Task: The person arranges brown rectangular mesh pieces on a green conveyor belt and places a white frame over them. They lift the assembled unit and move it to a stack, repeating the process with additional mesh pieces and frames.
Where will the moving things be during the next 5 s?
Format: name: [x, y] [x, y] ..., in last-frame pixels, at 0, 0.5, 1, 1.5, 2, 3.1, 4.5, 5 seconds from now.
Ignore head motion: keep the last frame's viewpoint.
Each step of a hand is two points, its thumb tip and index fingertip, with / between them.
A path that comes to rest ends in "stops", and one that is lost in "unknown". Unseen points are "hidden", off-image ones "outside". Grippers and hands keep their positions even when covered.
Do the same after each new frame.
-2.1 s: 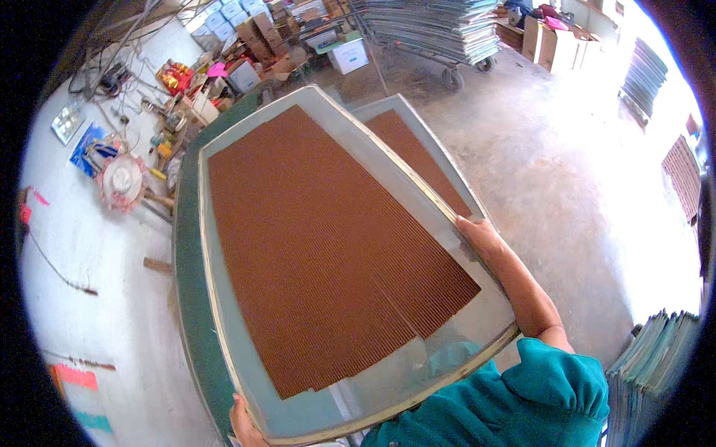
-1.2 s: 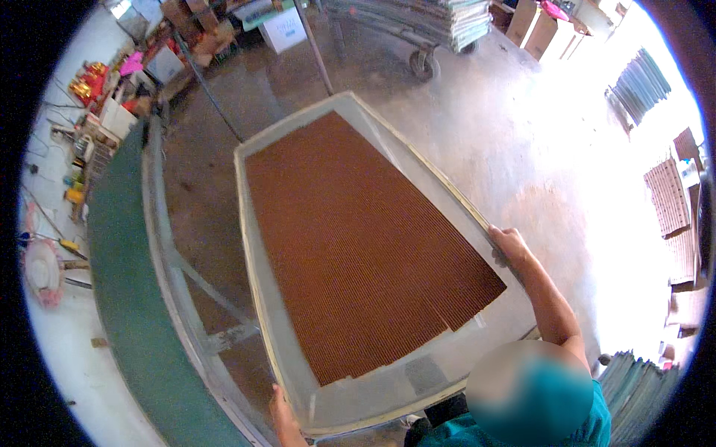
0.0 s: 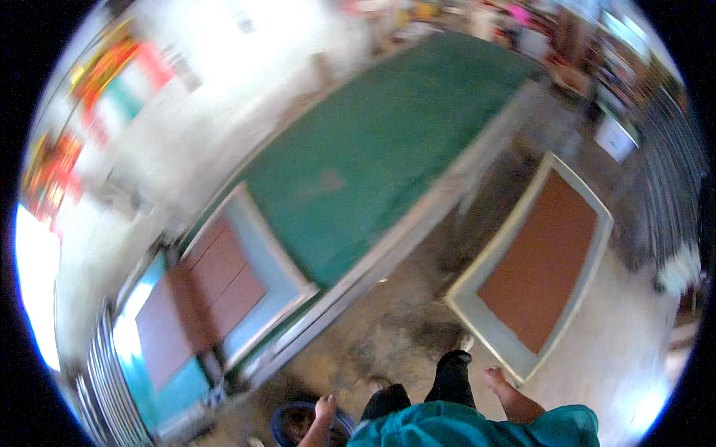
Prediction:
wood-framed mesh screen with brown ribbed sheet: [241, 279] [241, 279] [241, 279] [245, 278] [260, 266] [280, 252] [318, 219] [318, 219]
brown ribbed offcut strip: hidden hidden hidden hidden hidden [136, 368] [136, 368] [159, 353]
left hand: [335, 397]/[333, 398] [333, 436]/[338, 437] [287, 438]/[291, 439] outside outside outside [169, 408]/[178, 408] [173, 395]/[181, 396]
right hand: [483, 381]/[483, 377] [427, 332]/[429, 334] [325, 334]/[335, 334] [313, 328]/[320, 328] [313, 313]/[319, 317] [297, 337]/[304, 333] [173, 348]/[165, 335] [151, 331]/[149, 320]

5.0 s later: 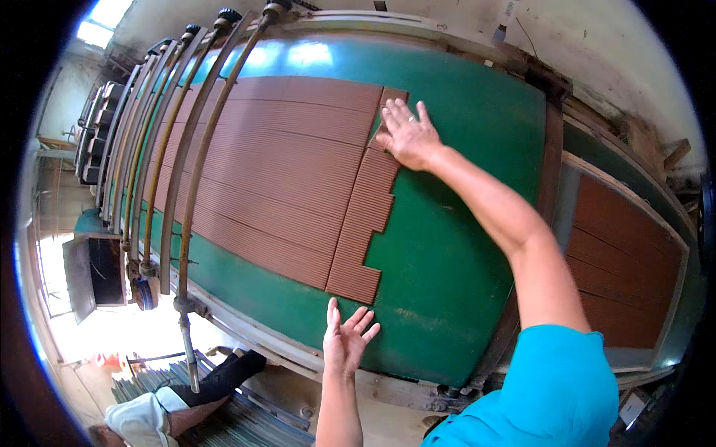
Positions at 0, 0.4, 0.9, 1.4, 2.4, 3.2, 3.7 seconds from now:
wood-framed mesh screen with brown ribbed sheet: [618, 268] [618, 268] [618, 268] [618, 268] [631, 282] [644, 361] [619, 411]
brown ribbed offcut strip: [367, 201] [390, 224] [369, 441] hidden hidden hidden hidden
left hand: [333, 311]/[333, 298] [356, 311]/[358, 300] outside/[353, 440] [442, 422]/[437, 410] [608, 169]/[594, 157] [675, 329]/[667, 323] [648, 395]/[642, 383]
right hand: [377, 133]/[385, 106] [387, 144]/[408, 122] outside/[377, 440] [505, 408]/[508, 403] [587, 371]/[574, 376] [582, 444]/[575, 441] outside

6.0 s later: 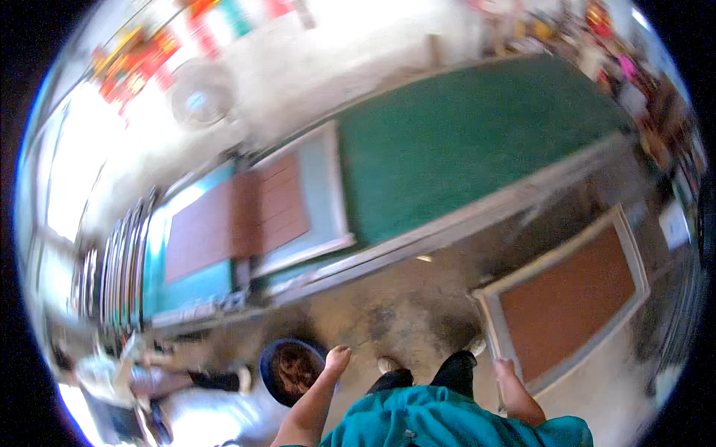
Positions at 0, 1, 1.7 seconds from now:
left hand: [347, 351]/[346, 350] [284, 384]/[288, 386] [346, 412]/[353, 410]
right hand: [493, 362]/[492, 364] [320, 277]/[324, 278] [298, 279]/[305, 278]

